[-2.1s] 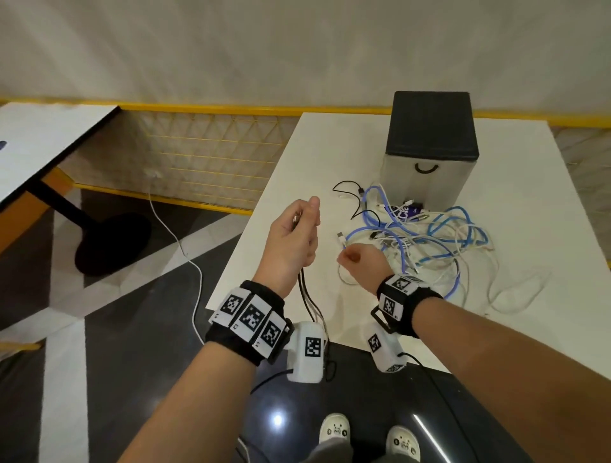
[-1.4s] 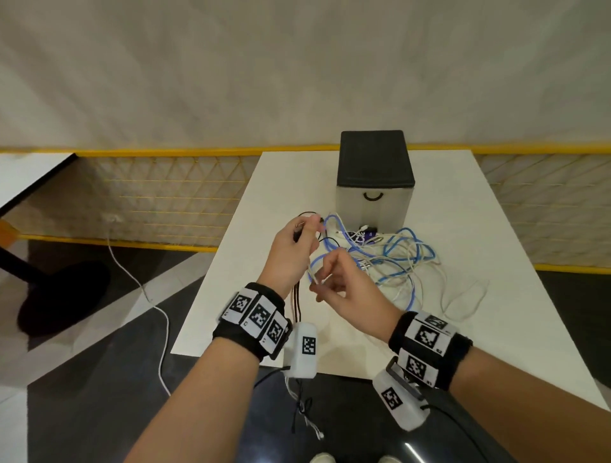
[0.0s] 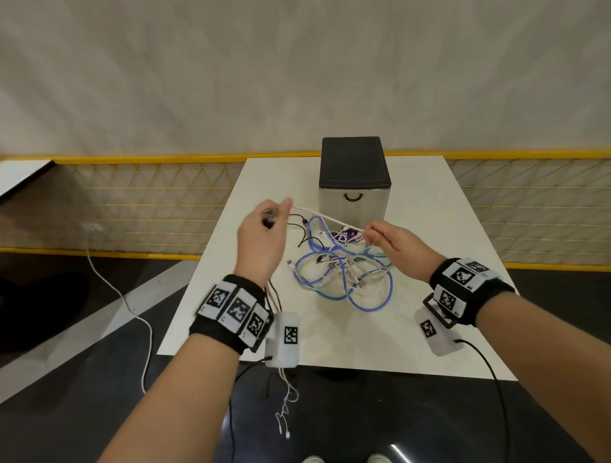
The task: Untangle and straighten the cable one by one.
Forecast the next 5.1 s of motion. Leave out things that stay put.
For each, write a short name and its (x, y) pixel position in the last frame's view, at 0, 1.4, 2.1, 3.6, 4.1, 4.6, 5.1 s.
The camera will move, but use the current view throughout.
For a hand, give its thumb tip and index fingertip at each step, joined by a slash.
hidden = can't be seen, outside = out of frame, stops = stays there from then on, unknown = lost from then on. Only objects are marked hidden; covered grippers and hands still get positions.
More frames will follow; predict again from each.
bundle of black and white cables: (274, 298) (264, 349) (290, 303) (304, 307) (322, 294) (332, 290) (292, 283)
white cable: (332, 220) (322, 357) (299, 321) hidden hidden hidden hidden
white cable: (415, 298) (415, 298) (415, 298) (417, 295) (364, 270) (360, 270) (355, 250)
left hand: (288, 197)/(286, 220) (314, 277)/(317, 282) (299, 209)/(291, 236) (308, 211)/(311, 239) (334, 211)/(339, 214) (351, 215)/(352, 214) (329, 205)/(330, 204)
right hand: (370, 232)/(367, 244) (345, 400)/(345, 377) (288, 318)/(292, 326) (370, 304)/(372, 291) (356, 251)/(354, 249) (350, 243)/(342, 251) (365, 259)/(368, 277)

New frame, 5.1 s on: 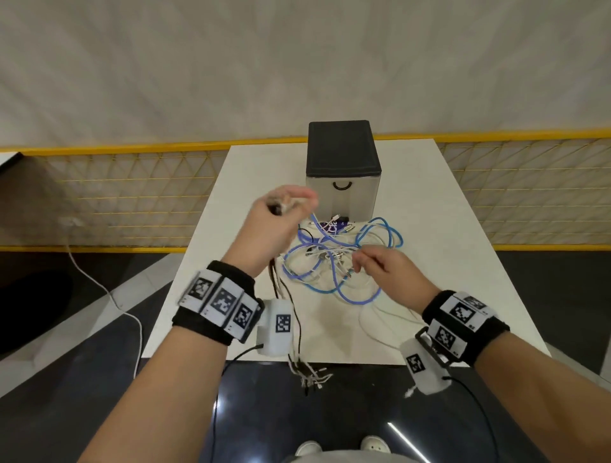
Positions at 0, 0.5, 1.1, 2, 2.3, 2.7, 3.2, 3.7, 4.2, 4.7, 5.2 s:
bundle of black and white cables: (278, 284) (258, 297) (267, 338) (297, 313) (304, 304) (292, 299) (313, 287) (274, 295) (262, 353) (308, 344) (297, 309)
white cable: (344, 248) (331, 255) (334, 252) (333, 200) (352, 199) (351, 178) (357, 180) (353, 186) (324, 359) (308, 356) (310, 328)
left hand: (315, 199)/(317, 197) (267, 197)/(268, 221) (287, 224)/(283, 246) (339, 212)/(330, 179) (321, 179)/(324, 198) (304, 183)/(277, 146) (319, 161)/(330, 179) (277, 172)/(285, 193) (317, 266)/(315, 253) (325, 226)/(324, 248) (280, 183)/(280, 221)
right hand: (356, 254)/(359, 273) (369, 281)/(369, 298) (371, 261)/(368, 276) (341, 202)/(339, 203) (374, 217)/(371, 231) (388, 171)/(377, 168) (386, 202)/(382, 205) (356, 260)/(360, 269) (346, 380)/(339, 363) (278, 329)/(280, 326) (336, 371)/(315, 332)

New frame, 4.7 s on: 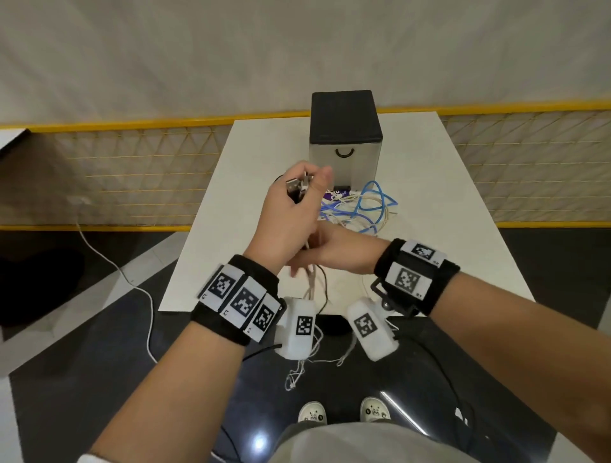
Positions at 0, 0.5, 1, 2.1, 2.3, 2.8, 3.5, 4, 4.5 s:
bundle of black and white cables: (312, 275) (302, 252) (301, 273) (302, 292) (299, 266) (308, 256) (298, 262) (279, 243) (306, 257)
white cable: (312, 277) (314, 263) hidden hidden hidden hidden hidden hidden hidden
white cable: (368, 282) (368, 282) (370, 299) (333, 210) (329, 216) (320, 213) (348, 199) (331, 187) (340, 187)
left hand: (327, 167)/(327, 187) (287, 123)/(287, 154) (304, 170)/(295, 202) (318, 217)/(323, 206) (300, 184)/(285, 175) (318, 184)/(313, 180) (353, 207)/(343, 219) (294, 156)/(288, 136) (321, 173)/(320, 188)
right hand: (285, 265)/(287, 262) (338, 316)/(318, 284) (372, 301)/(363, 301) (330, 222)/(324, 228) (332, 233)/(320, 237) (324, 236)/(314, 243) (350, 211)/(355, 227) (358, 209)/(361, 227) (357, 202)/(359, 217)

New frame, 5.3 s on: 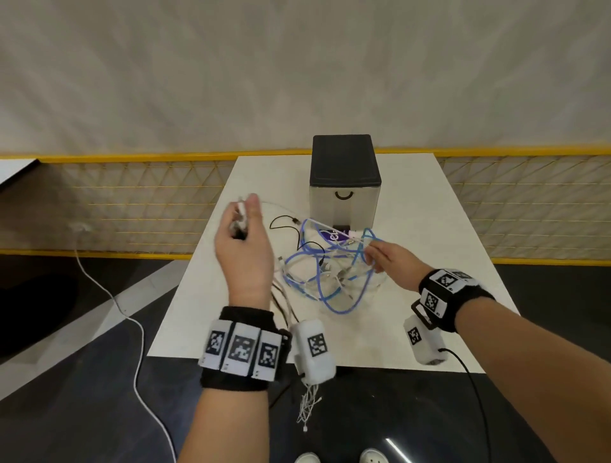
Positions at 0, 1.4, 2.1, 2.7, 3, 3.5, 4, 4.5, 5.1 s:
bundle of black and white cables: (283, 301) (273, 361) (309, 334) (287, 316) (287, 313) (270, 297) (288, 275) (291, 256) (279, 272)
white cable: (320, 222) (341, 349) (321, 351) (306, 334) hidden hidden hidden hidden hidden
white cable: hidden hidden hidden (349, 279) (340, 273) (340, 251) (323, 218) (306, 230) (319, 197)
left hand: (252, 195)/(259, 222) (325, 293)/(316, 313) (314, 231)/(307, 258) (274, 210)/(270, 234) (296, 226)/(280, 244) (277, 213)/(264, 230) (311, 191)/(310, 191) (274, 162)/(274, 182) (287, 176)/(287, 200)
right hand: (368, 247)/(370, 264) (332, 344)/(327, 313) (287, 314)/(289, 328) (358, 338)/(338, 335) (347, 287)/(346, 287) (344, 248)/(343, 254) (322, 200)/(314, 217) (319, 238)/(325, 257) (338, 208)/(340, 224)

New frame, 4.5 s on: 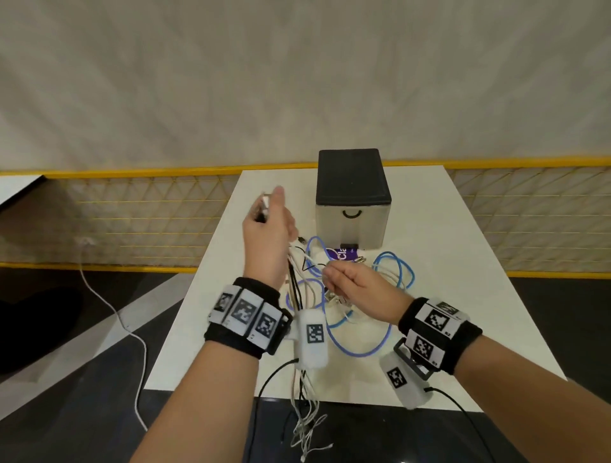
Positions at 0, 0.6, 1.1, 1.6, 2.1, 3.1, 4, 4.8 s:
bundle of black and white cables: (297, 291) (283, 310) (277, 331) (293, 345) (273, 345) (289, 347) (276, 358) (281, 388)
white cable: (313, 263) (327, 226) (319, 222) (324, 257) (322, 235) (320, 225) (320, 237) (364, 442)
left hand: (279, 189)/(279, 211) (293, 204)/(293, 231) (257, 219)/(266, 242) (312, 227)/(313, 243) (253, 220)/(245, 207) (289, 232)/(295, 248) (285, 243)/(291, 263) (314, 276)/(323, 278)
right hand: (328, 269)/(334, 291) (348, 235)/(350, 253) (358, 221)/(354, 235) (321, 229)/(319, 238) (354, 238)/(348, 251) (371, 258)/(371, 268) (359, 281)/(342, 267) (334, 375)/(318, 314)

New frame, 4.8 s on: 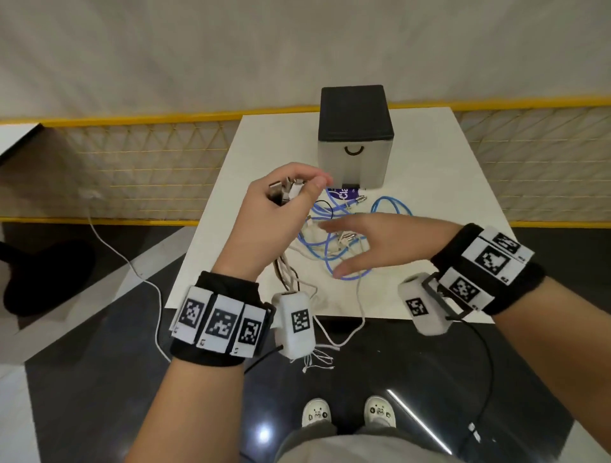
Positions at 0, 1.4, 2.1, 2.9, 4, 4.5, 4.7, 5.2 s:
bundle of black and white cables: (287, 275) (285, 241) (281, 258) (277, 241) (304, 232) (290, 221) (296, 272) (283, 208)
white cable: (358, 310) (314, 275) hidden hidden hidden hidden hidden hidden
off-white USB cable: (359, 204) (359, 204) (357, 190) (295, 133) (341, 110) stops
left hand: (316, 178)/(325, 183) (272, 125)/(283, 140) (265, 176)/(276, 191) (276, 157)/(278, 160) (352, 159)/(339, 164) (309, 117)/(297, 94) (355, 153)/(346, 157) (288, 90)/(275, 77)
right hand: (333, 270)/(320, 227) (339, 333)/(317, 301) (317, 230)/(311, 227) (312, 188)/(310, 181) (348, 159)/(345, 170) (361, 168)/(354, 180) (349, 154)/(338, 158) (383, 169)/(375, 179)

